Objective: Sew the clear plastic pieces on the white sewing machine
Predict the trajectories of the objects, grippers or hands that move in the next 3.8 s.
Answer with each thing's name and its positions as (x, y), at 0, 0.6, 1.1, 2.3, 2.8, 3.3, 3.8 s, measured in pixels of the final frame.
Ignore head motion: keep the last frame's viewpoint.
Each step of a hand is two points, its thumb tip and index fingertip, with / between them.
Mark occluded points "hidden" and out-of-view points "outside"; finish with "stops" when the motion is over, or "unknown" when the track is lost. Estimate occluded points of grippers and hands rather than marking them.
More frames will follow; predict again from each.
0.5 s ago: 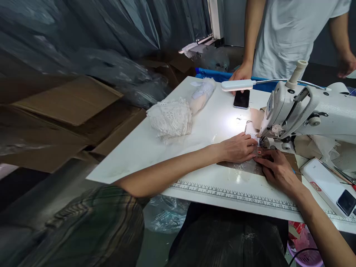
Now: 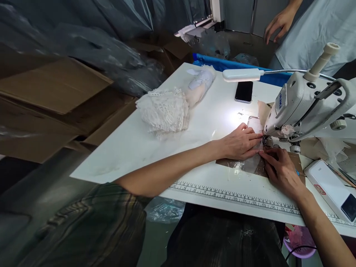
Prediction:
left hand: (259, 150)/(259, 143) (260, 150)/(262, 144) (260, 150)/(263, 143) (260, 151)/(259, 147) (262, 146)/(261, 138) (255, 159)/(254, 158) (258, 154)/(258, 154)
right hand: (266, 162)/(257, 153) (266, 162)/(258, 153) (266, 161)/(257, 153) (266, 161)/(258, 149) (275, 158)/(268, 147) (274, 153)/(266, 150) (260, 161)/(259, 156)

